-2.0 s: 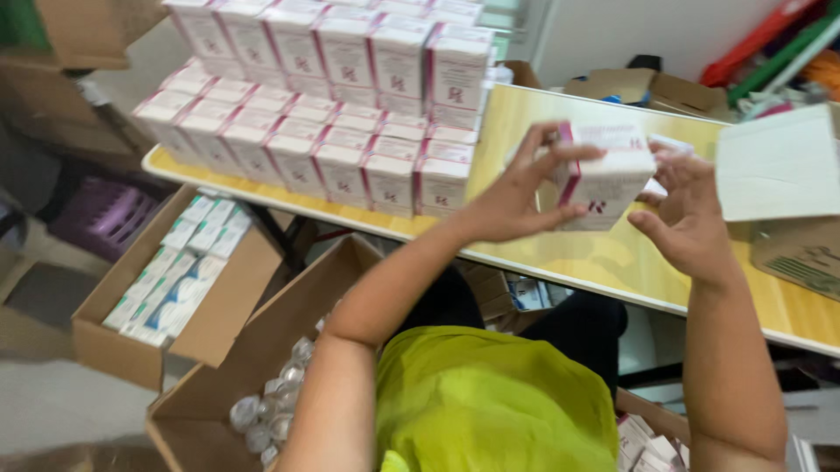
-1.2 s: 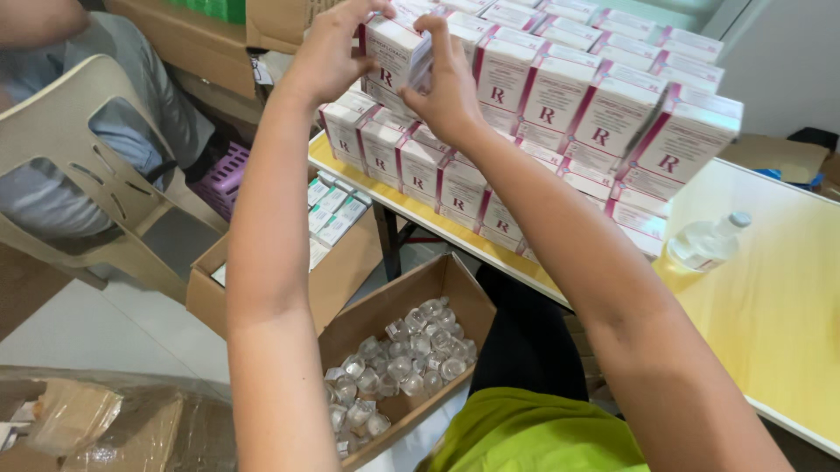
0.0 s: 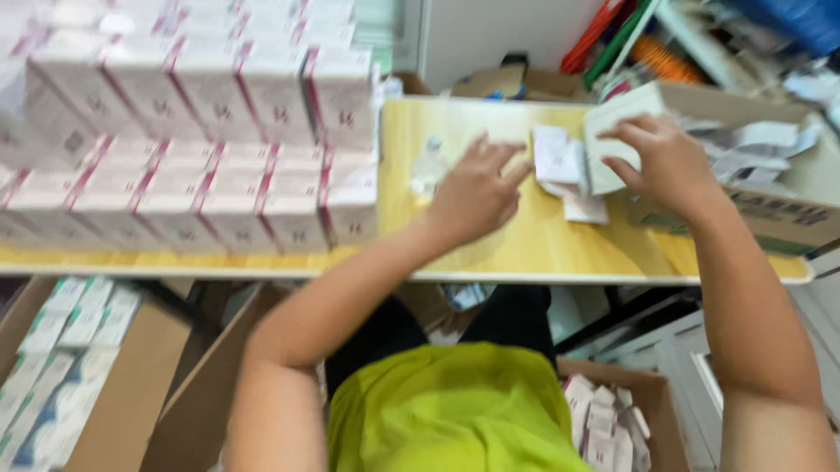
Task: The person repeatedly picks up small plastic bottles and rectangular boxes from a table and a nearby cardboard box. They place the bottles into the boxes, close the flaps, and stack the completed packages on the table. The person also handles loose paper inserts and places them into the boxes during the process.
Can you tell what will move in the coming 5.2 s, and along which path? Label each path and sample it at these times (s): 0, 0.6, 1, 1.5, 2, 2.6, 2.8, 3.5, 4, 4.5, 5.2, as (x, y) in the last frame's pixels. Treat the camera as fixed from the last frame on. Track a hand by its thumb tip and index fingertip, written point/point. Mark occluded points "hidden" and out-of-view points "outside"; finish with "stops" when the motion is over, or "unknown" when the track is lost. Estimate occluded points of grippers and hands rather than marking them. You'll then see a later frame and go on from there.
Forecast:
white and pink Rx medicine box: (564, 168) (564, 168) (564, 168) (564, 168) (564, 168) (564, 168) (564, 168) (590, 105) (655, 101) (594, 107) (526, 121)
small clear plastic bottle: (428, 168) (428, 168) (428, 168) (458, 160) (454, 162) (474, 158) (517, 182) (575, 190) (570, 158) stops
folded paper insert: hidden hidden (718, 125) (456, 121) (469, 178) (468, 175) (507, 193) (562, 196) (580, 169) stops
left hand: (514, 197)/(531, 165) (569, 181)/(575, 171) (515, 159)/(506, 111) (472, 179)/(452, 138) (470, 185)/(433, 132) (458, 168)/(443, 118) (485, 141)/(476, 114) (492, 146)/(498, 116) (466, 144)/(481, 100) (520, 180)/(508, 106) (510, 163)/(506, 119)
right hand: (605, 162)/(603, 138) (696, 152)/(692, 147) (758, 103)/(753, 100) (484, 119)/(488, 119) (472, 190)/(471, 174) (471, 178)/(491, 146) (515, 207)/(531, 172) (565, 213)/(594, 175) (502, 180)/(507, 120) (507, 170)/(528, 103) (504, 142)/(507, 115)

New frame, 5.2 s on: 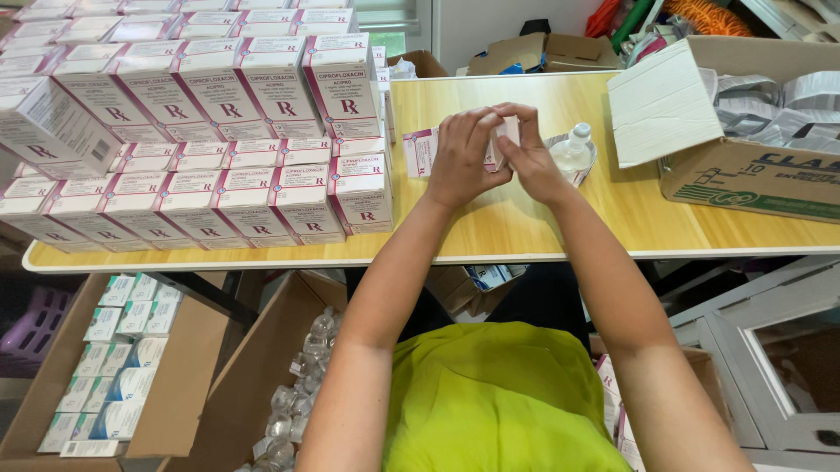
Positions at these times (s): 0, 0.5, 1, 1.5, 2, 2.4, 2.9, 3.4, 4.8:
white and pink Rx medicine box: (459, 148) (451, 149) (449, 142) (459, 91) (480, 84) (486, 124) (474, 142) (469, 153) (508, 152)
folded paper insert: (587, 160) (587, 160) (587, 160) (587, 160) (587, 160) (587, 160) (587, 160) (587, 160) (550, 162)
left hand: (509, 161)/(499, 117) (514, 167)/(500, 115) (514, 172)/(523, 142) (493, 131)/(450, 85) (465, 117)/(443, 83) (511, 169)/(512, 116) (509, 166)/(493, 117) (515, 173)/(503, 124) (502, 208)/(505, 146)
right hand: (500, 140)/(502, 112) (492, 140)/(492, 108) (487, 160)/(498, 106) (476, 166)/(490, 111) (488, 148)/(505, 106) (512, 135)/(527, 104) (530, 139)/(511, 110) (518, 135)/(505, 116) (561, 153)/(583, 120)

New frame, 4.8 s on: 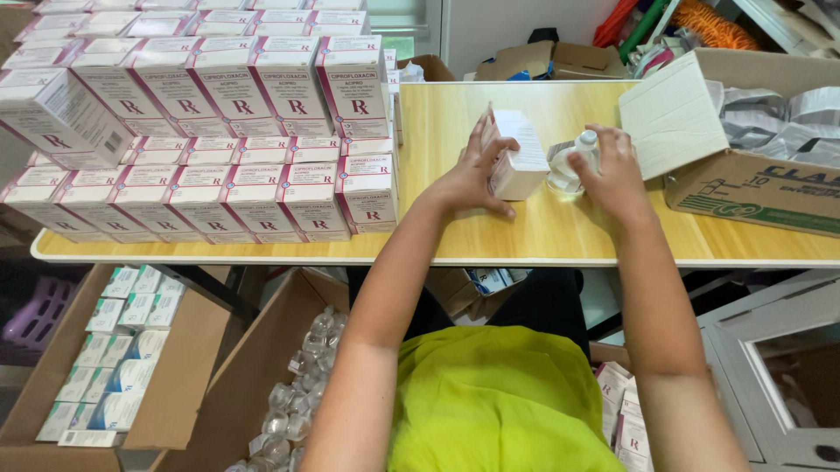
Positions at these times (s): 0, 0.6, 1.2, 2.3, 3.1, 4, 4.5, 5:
white and pink Rx medicine box: (516, 153) (501, 134) (493, 123) (497, 104) (517, 132) (523, 138) (531, 140) (539, 143)
small clear plastic bottle: (574, 164) (575, 157) (550, 160) (569, 134) (547, 122) (538, 130) (542, 138) (536, 147)
folded paper insert: (558, 164) (554, 166) (534, 173) (545, 143) hidden hidden hidden hidden
left hand: (510, 209)/(514, 148) (509, 148)/(485, 108) (476, 128)/(488, 121) (500, 155)/(475, 95) (514, 173)/(502, 125) (516, 166)/(505, 131) (518, 174)/(510, 140) (520, 177)/(515, 149)
right hand: (569, 155)/(592, 124) (555, 178)/(578, 136) (551, 184)/(555, 133) (556, 158)/(573, 124) (542, 148)/(553, 97) (523, 160)/(557, 109) (533, 163)/(544, 116) (524, 165)/(531, 137)

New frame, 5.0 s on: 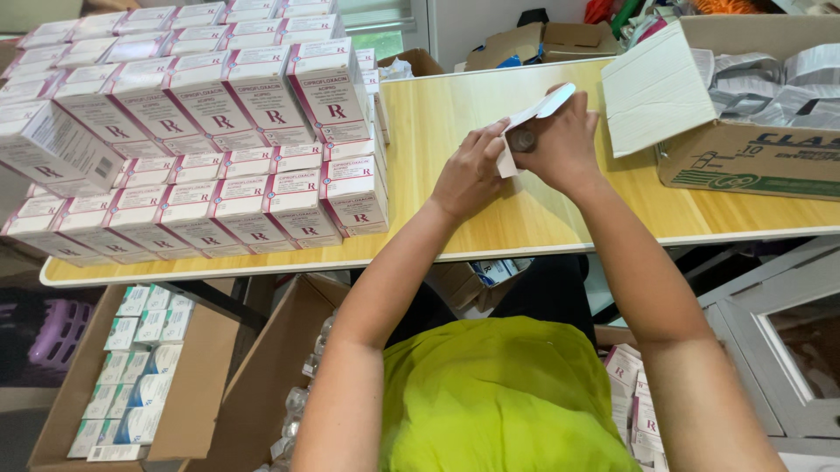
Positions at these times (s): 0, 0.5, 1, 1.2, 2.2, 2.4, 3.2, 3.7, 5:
white and pink Rx medicine box: (525, 135) (521, 144) (530, 153) (527, 150) (511, 154) (513, 159) (516, 160) (515, 153) (497, 133)
small clear plastic bottle: (522, 139) hidden hidden hidden hidden hidden hidden (516, 158) (497, 133)
left hand: (508, 170)/(500, 143) (510, 174)/(493, 135) (517, 187)/(501, 151) (514, 184)/(500, 144) (494, 188)/(501, 137) (495, 191)/(506, 139) (495, 192)/(504, 142) (495, 185)/(503, 135) (496, 165)/(488, 130)
right hand: (513, 158)/(518, 129) (540, 153)/(526, 138) (543, 167)/(511, 144) (547, 168)/(509, 144) (552, 156)/(524, 148) (568, 180)/(530, 173) (556, 191)/(521, 177) (563, 165)/(547, 159) (543, 121)/(519, 110)

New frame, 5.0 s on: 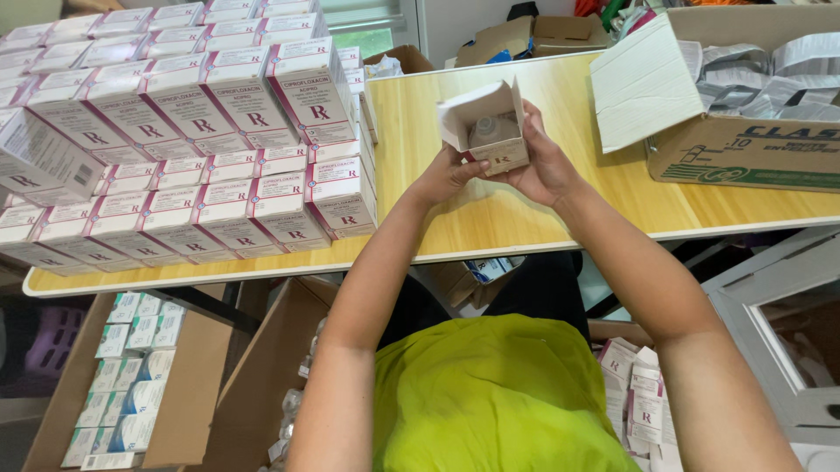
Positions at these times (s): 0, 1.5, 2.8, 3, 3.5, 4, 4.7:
white and pink Rx medicine box: (487, 130) (452, 113) (483, 129) (481, 135) (476, 144) (479, 145) (372, 64)
left hand: (487, 162)/(478, 126) (445, 117)/(445, 100) (503, 147)/(456, 99) (500, 144)/(457, 106) (493, 141)/(459, 118) (498, 144)/(452, 108) (404, 121)/(323, 64)
right hand: (532, 117)/(508, 106) (499, 132)/(508, 95) (521, 125)/(529, 92) (507, 103)/(509, 94) (487, 122)/(487, 102) (483, 135)/(482, 126) (410, 120)/(393, 76)

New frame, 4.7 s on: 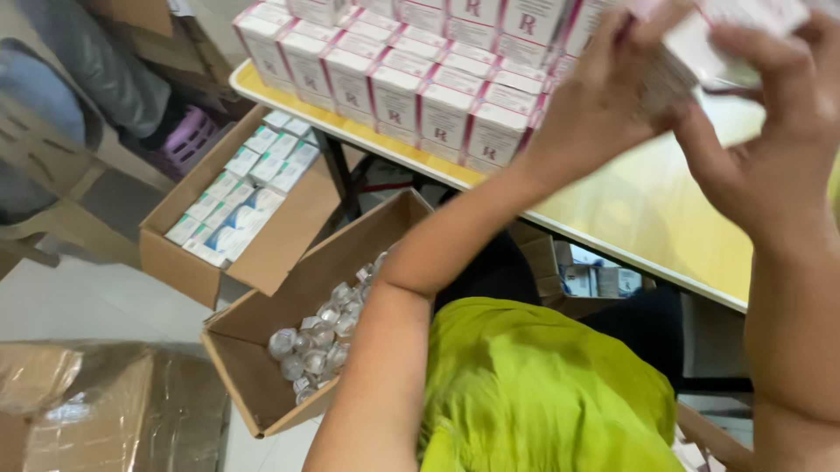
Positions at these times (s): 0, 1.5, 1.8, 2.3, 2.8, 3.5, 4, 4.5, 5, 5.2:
small clear plastic bottle: hidden hidden hidden hidden hidden (400, 337) outside outside stops
small clear plastic bottle: hidden hidden hidden hidden hidden hidden (516, 396) (828, 300) (811, 314) (804, 310)
left hand: (674, 119)/(650, 25) (353, 237)/(333, 226) (378, 342)/(367, 330) (422, 382)/(410, 369) (455, 388)/(450, 375) (437, 346)/(433, 337) (514, 410)/(532, 382) outside/(820, 271) (819, 329)/(805, 286) (804, 324)/(800, 280)
right hand: (698, 120)/(728, 67) (371, 271)/(357, 255) (447, 312)/(445, 302) (484, 333)/(485, 321) (473, 348)/(479, 342) (408, 344)/(414, 332) outside outside outside outside

